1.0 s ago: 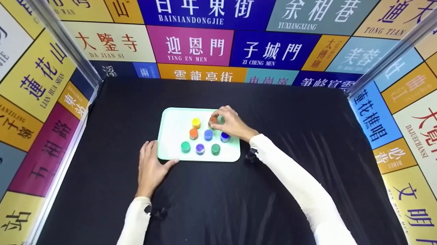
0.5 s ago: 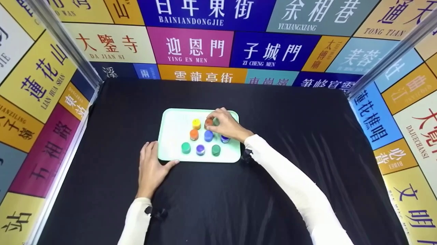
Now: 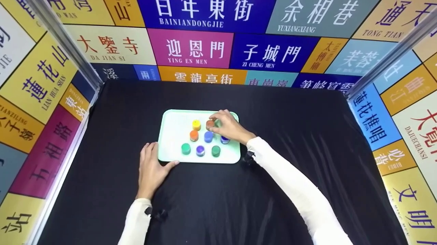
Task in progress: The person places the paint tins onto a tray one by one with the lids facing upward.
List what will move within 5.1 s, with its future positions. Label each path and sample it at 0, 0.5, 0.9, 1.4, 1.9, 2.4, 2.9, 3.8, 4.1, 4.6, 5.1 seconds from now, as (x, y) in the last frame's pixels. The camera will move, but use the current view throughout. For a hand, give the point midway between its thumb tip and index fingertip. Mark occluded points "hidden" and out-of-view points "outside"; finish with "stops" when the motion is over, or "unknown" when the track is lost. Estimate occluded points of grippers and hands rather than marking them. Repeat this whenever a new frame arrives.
right hand: (213, 122) (228, 125) (243, 130) (256, 136) (271, 144) (284, 154) (290, 161) (289, 170) stops

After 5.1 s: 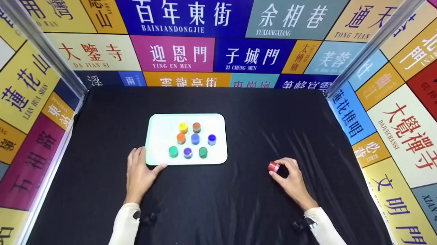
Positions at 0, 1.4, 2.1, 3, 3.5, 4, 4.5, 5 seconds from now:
red paint tin: (274, 167) (252, 150) (239, 144) (229, 135) (221, 130) (214, 127) stops
right hand: (276, 165) (254, 147) (243, 142) (231, 133) (223, 127) (216, 124) stops

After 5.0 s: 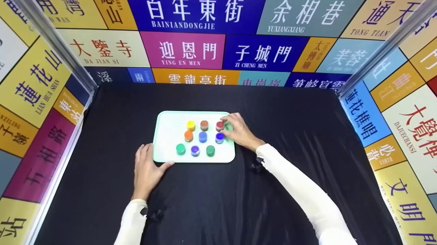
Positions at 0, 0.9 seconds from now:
right hand: (225, 123) (248, 128)

